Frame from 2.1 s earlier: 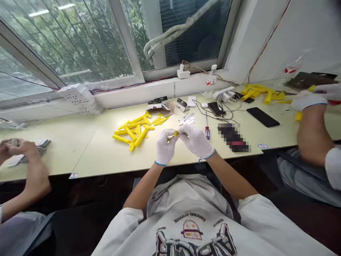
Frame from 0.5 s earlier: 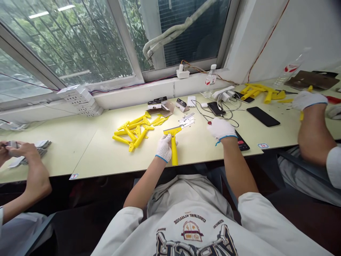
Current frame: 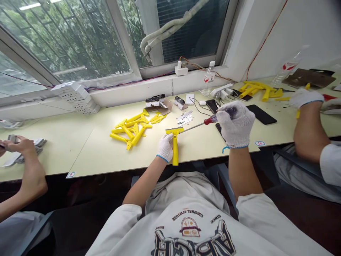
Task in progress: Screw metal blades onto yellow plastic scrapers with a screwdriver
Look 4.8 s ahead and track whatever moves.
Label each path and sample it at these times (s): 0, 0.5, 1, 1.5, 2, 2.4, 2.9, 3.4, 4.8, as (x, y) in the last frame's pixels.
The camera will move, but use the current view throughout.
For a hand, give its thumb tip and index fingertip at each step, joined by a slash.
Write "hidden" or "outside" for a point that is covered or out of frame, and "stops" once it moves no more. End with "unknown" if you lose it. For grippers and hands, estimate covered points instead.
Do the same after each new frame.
red-handled screwdriver: (208, 122) (201, 123) (198, 124) (199, 123) (201, 127) (200, 126) (199, 126) (202, 126) (203, 128)
right hand: (220, 111)/(218, 112) (207, 116)/(209, 116) (203, 116)/(205, 117) (203, 117)/(207, 117) (208, 126)/(207, 124) (208, 126)/(205, 126) (206, 126)/(203, 123) (206, 123)/(210, 120) (205, 126)/(208, 122)

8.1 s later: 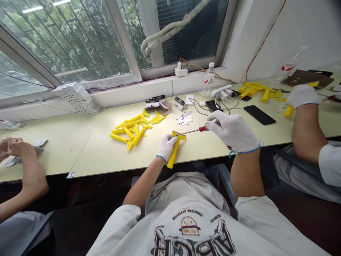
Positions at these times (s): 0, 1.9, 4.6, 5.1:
yellow plastic scraper: (174, 148) (174, 148) (163, 138) (157, 135)
red-handled screwdriver: hidden (202, 130) (194, 128) (194, 128)
left hand: (178, 138)/(175, 139) (178, 139)/(176, 140) (163, 132)/(162, 132) (154, 129)/(155, 128)

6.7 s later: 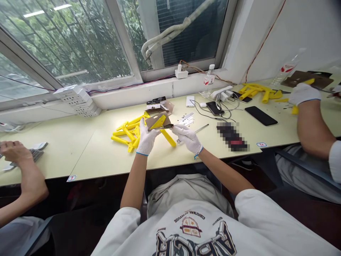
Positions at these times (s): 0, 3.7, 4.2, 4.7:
brown cardboard piece: (158, 122) (152, 110) stops
yellow plastic scraper: hidden hidden (147, 133) (164, 134)
right hand: (178, 135)/(172, 127) (182, 119)/(182, 118) (183, 120)/(186, 118) unknown

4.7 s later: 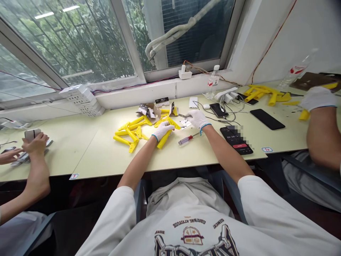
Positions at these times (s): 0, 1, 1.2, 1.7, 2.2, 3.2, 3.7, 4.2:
metal blade: (182, 125) (172, 127) stops
left hand: (176, 127)/(176, 128) (174, 133)/(176, 131) (174, 133)/(176, 131) (170, 126)/(170, 129) (164, 125)/(164, 123) (162, 120)/(161, 119) (162, 121)/(159, 119) (166, 120)/(165, 121)

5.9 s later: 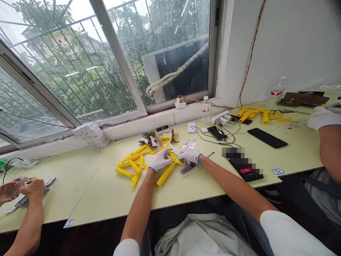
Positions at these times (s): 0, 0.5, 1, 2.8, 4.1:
yellow plastic scraper: (167, 171) (168, 171) (169, 170) (167, 159) (166, 161)
left hand: (173, 154)/(172, 150) (173, 158)/(174, 154) (174, 159)/(176, 157) (177, 161)/(179, 151) (177, 160)/(177, 157)

